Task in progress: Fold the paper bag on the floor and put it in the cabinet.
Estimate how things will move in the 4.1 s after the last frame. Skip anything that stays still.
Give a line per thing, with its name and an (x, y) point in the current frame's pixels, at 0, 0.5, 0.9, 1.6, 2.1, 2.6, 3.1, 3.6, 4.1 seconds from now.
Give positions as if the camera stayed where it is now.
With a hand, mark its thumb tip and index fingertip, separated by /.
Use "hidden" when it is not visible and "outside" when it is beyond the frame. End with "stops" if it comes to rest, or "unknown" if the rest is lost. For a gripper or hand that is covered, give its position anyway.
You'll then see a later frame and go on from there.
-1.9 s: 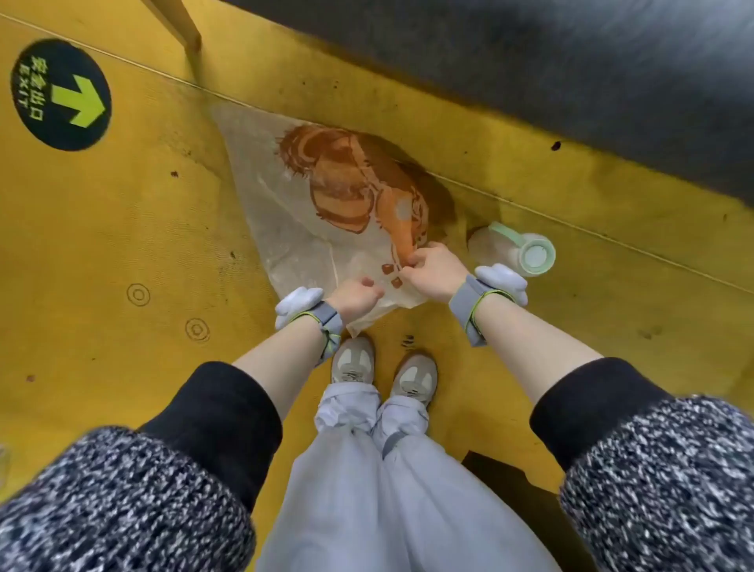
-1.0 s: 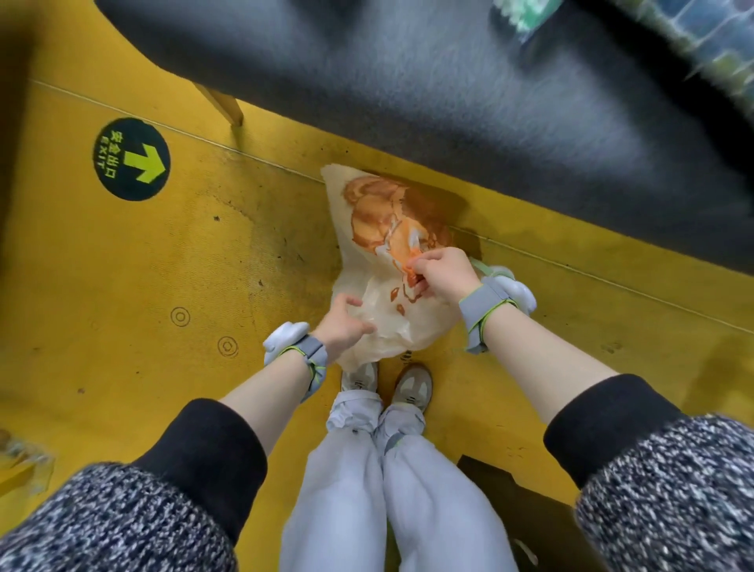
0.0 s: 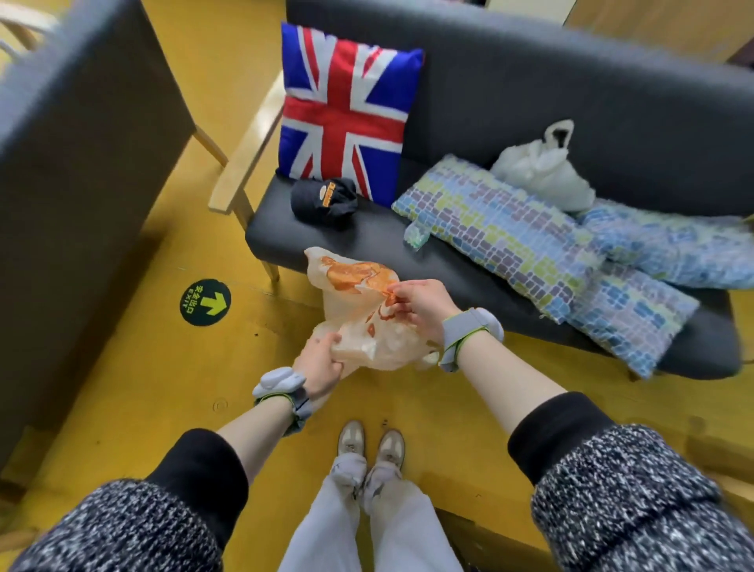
beige bag with orange print: (363, 309) (384, 282) (356, 192) (328, 66) (330, 128) (310, 173) (314, 187) (323, 174) (251, 118)
left hand: (338, 360)/(339, 334) (333, 204)/(333, 201) outside/(316, 23) outside outside (92, 7)/outside (364, 63)/outside outside outside
right hand: (397, 295)/(388, 294) (429, 218)/(427, 201) (417, 266)/(442, 220) (466, 86)/(456, 121) (529, 125)/(518, 128) (478, 84)/(460, 91) outside (457, 41)/outside (411, 92)/(433, 82)

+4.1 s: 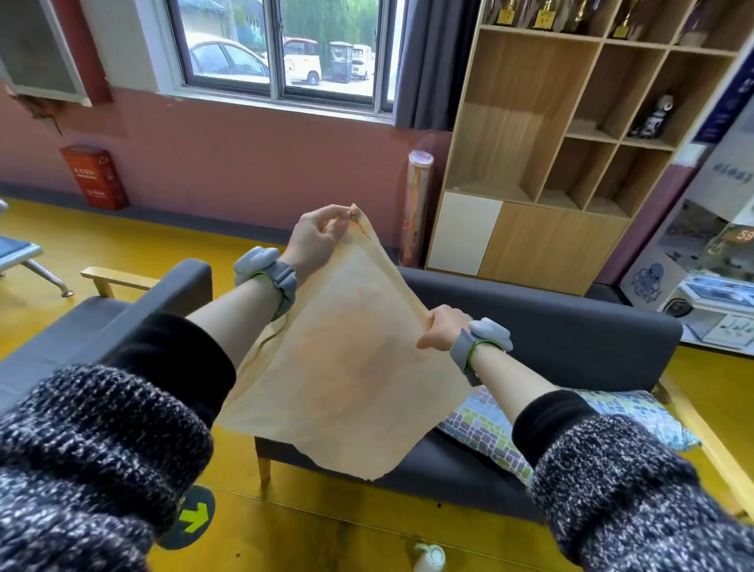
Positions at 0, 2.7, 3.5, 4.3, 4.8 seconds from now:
beige bag with orange print: (344, 360) (294, 370) (314, 361) (332, 387) (344, 386)
left hand: (345, 217)/(355, 214) (227, 247)/(246, 267) (220, 340)/(230, 309) (317, 309)/(315, 297) (296, 355)/(305, 318)
right hand: (416, 344)/(424, 338) (403, 332)/(399, 333) (425, 323)/(419, 310) (325, 356)/(331, 314) (342, 324)/(349, 319)

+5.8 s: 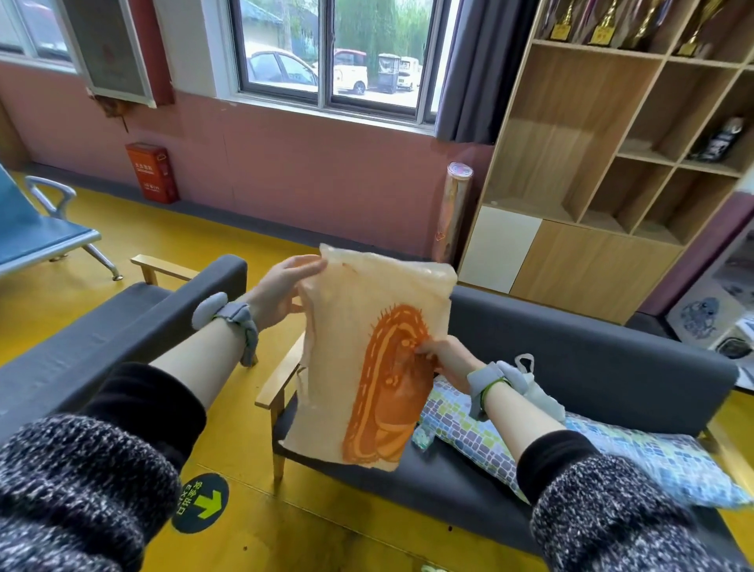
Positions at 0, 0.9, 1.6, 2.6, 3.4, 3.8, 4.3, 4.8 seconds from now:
beige bag with orange print: (368, 360) (410, 383) (383, 391) (399, 400) (413, 367) (410, 364) (395, 365) (390, 378)
left hand: (335, 261)/(331, 262) (383, 358)/(375, 347) (365, 369)/(357, 342) (388, 346)/(371, 299) (385, 358)/(388, 366) unknown
right hand: (413, 350)/(406, 349) (440, 320)/(425, 338) (424, 388)/(434, 350) (405, 365)/(410, 362) (436, 339)/(426, 343) (432, 341)/(423, 343) (431, 344)/(428, 332) (437, 391)/(445, 387)

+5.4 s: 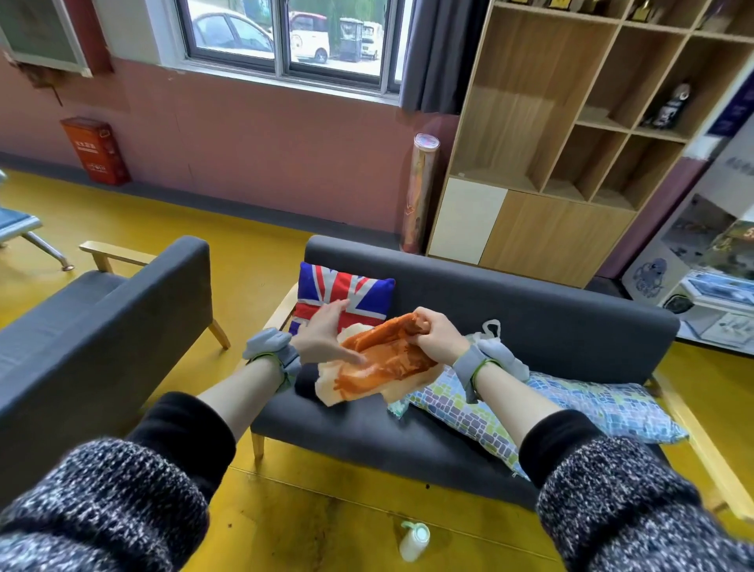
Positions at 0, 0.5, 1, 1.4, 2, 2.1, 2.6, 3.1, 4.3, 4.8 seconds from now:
beige bag with orange print: (382, 357) (422, 367) (447, 392) (425, 420) (384, 477) (379, 487) (368, 513) (373, 516) (512, 441) (646, 400)
white water bottle with green strap: (413, 543) (413, 543) (413, 543) (413, 543) (413, 543) (413, 543) (409, 537) (404, 532) (535, 510) (676, 472)
left hand: (370, 358)/(349, 301) (393, 377)/(383, 369) (418, 388)/(407, 373) (401, 421)/(396, 421) (366, 484)/(357, 481) (362, 495)/(353, 491) (354, 519)/(346, 515) (358, 523)/(352, 518) (488, 446)/(480, 441) (625, 406)/(611, 400)
right hand: (413, 338)/(410, 331) (459, 337)/(452, 333) (496, 366)/(488, 354) (470, 411)/(467, 397) (424, 497)/(421, 501) (419, 505)/(416, 508) (406, 530)/(405, 537) (418, 527)/(412, 530) (541, 486)/(540, 486) (682, 442)/(678, 440)

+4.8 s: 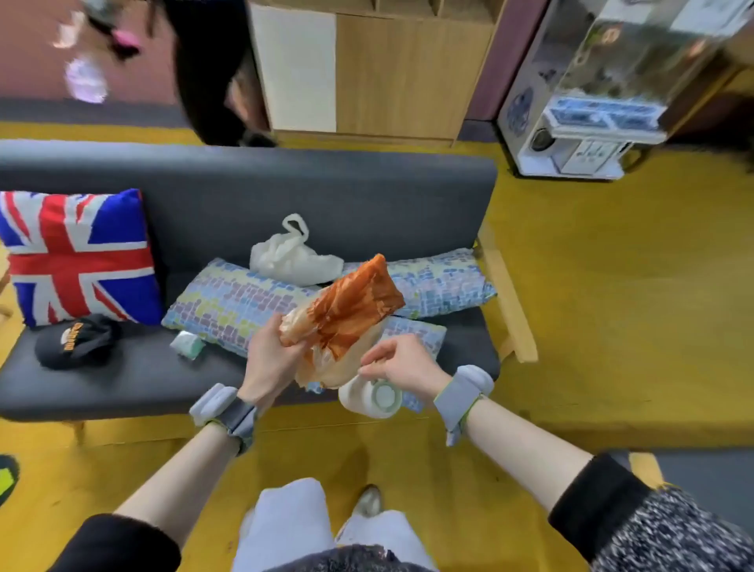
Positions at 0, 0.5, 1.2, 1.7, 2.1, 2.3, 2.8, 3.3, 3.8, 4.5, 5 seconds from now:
beige bag with orange print: (344, 318) (490, 257) (576, 211) (618, 181) (598, 128) (575, 88) (517, 46) outside outside outside outside
white water bottle with green strap: (369, 396) (523, 326) (622, 244) (668, 201) (632, 153) (607, 118) (557, 62) outside outside outside outside
left hand: (312, 335)/(299, 330) (467, 261)/(461, 257) (562, 214)/(552, 213) (613, 183)/(601, 176) (589, 139)/(605, 125) (580, 93)/(578, 95) (532, 58)/(520, 50) (492, 6)/outside outside outside outside
right hand: (358, 371)/(359, 367) (518, 297)/(526, 293) (629, 224)/(635, 216) (669, 182)/(676, 172) (642, 136)/(649, 126) (620, 110)/(624, 97) (570, 55)/(574, 41) outside outside outside outside

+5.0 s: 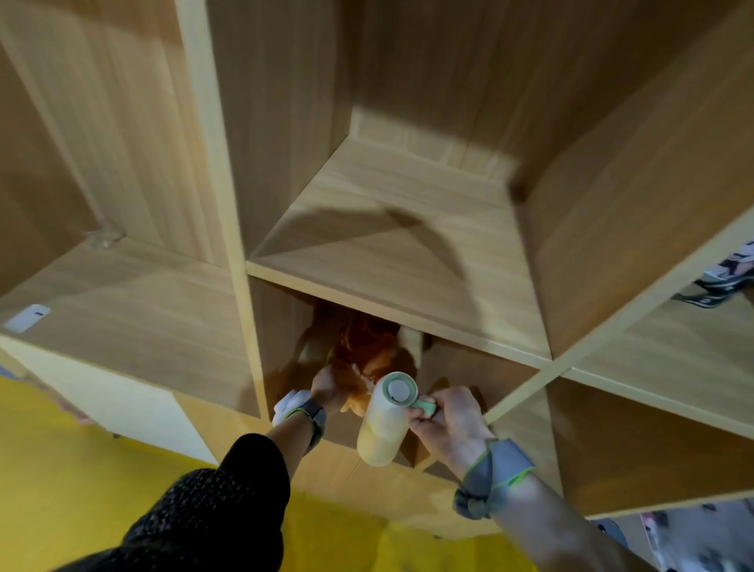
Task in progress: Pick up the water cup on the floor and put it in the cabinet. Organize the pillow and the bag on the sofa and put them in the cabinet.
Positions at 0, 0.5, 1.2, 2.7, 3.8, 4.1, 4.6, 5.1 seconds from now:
beige bag with orange print: (363, 354) (342, 353) (330, 364) stops
white water bottle with green strap: (386, 419) (373, 419) (338, 433) (468, 125) (464, 138) (464, 138) (464, 138) hidden
left hand: (364, 390)/(353, 379) (337, 409)/(334, 366) (352, 497)/(354, 409) (517, 136)/(483, 87) (404, 238)/(395, 245) (372, 378)/(384, 388) outside outside
right hand: (428, 409)/(437, 394) (415, 411)/(420, 395) (417, 408)/(418, 401) (518, 49)/(557, 22) (428, 261)/(431, 292) (387, 392)/(384, 408) outside outside

